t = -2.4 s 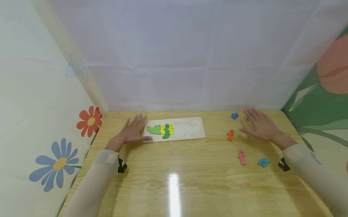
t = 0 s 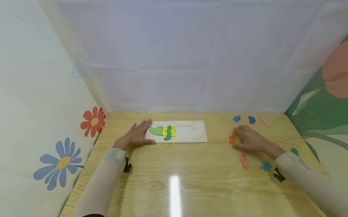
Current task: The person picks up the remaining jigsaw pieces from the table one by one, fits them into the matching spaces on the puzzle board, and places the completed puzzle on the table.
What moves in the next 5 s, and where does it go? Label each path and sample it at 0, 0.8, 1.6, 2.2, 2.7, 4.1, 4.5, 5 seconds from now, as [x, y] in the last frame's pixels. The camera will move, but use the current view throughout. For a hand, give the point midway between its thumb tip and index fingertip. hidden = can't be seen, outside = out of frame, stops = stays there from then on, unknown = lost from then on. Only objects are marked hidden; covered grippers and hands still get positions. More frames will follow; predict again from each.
orange jigsaw piece: [233, 137] [233, 138] [232, 138] [232, 135] [230, 131] [219, 128] [215, 128] [211, 128]
right hand: [227, 137] [227, 138] [226, 139] [225, 136] [223, 131] [212, 129] [208, 129] [204, 130]

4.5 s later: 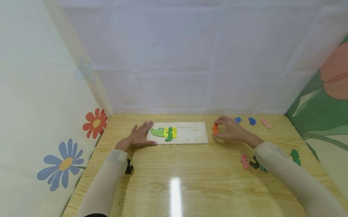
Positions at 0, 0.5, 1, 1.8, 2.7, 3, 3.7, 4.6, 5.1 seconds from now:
orange jigsaw piece: [215, 129] [211, 130] [208, 130] [200, 129] [193, 129] [192, 129] [188, 129] [184, 130] [182, 129]
right hand: [209, 130] [205, 131] [201, 131] [193, 130] [187, 130] [185, 130] [181, 130] [176, 130] [175, 130]

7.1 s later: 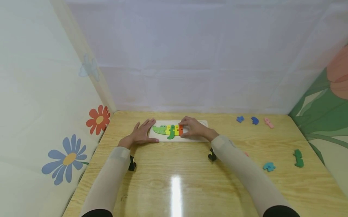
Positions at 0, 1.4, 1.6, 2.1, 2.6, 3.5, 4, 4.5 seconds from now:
right hand: [174, 131] [173, 131] [174, 130] [179, 129] [186, 128] [200, 124] [210, 121] [220, 121]

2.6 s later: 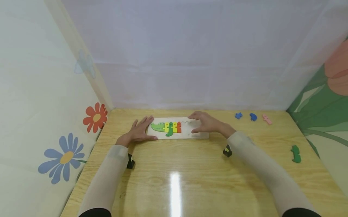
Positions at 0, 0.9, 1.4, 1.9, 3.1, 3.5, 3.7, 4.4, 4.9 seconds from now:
right hand: [184, 125] [199, 121] [208, 118] [218, 117] [236, 121] [243, 119] [247, 119] [254, 117] [257, 118]

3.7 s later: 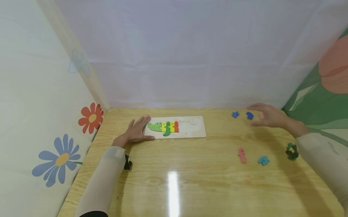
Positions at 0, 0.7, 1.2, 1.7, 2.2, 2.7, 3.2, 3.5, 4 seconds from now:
right hand: [243, 117] [250, 116] [253, 116] [254, 117] [254, 119] [253, 121] [252, 123] stops

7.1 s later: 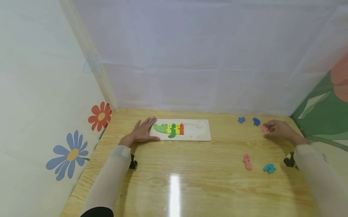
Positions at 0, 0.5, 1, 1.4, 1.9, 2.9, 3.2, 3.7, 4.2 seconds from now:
light pink jigsaw piece: [265, 130] [266, 130] [265, 129] [264, 129] [261, 129] [251, 129] [248, 129] [242, 128] [236, 128]
right hand: [258, 130] [258, 131] [257, 131] [256, 130] [253, 129] [244, 128] [241, 128] [235, 127] [229, 127]

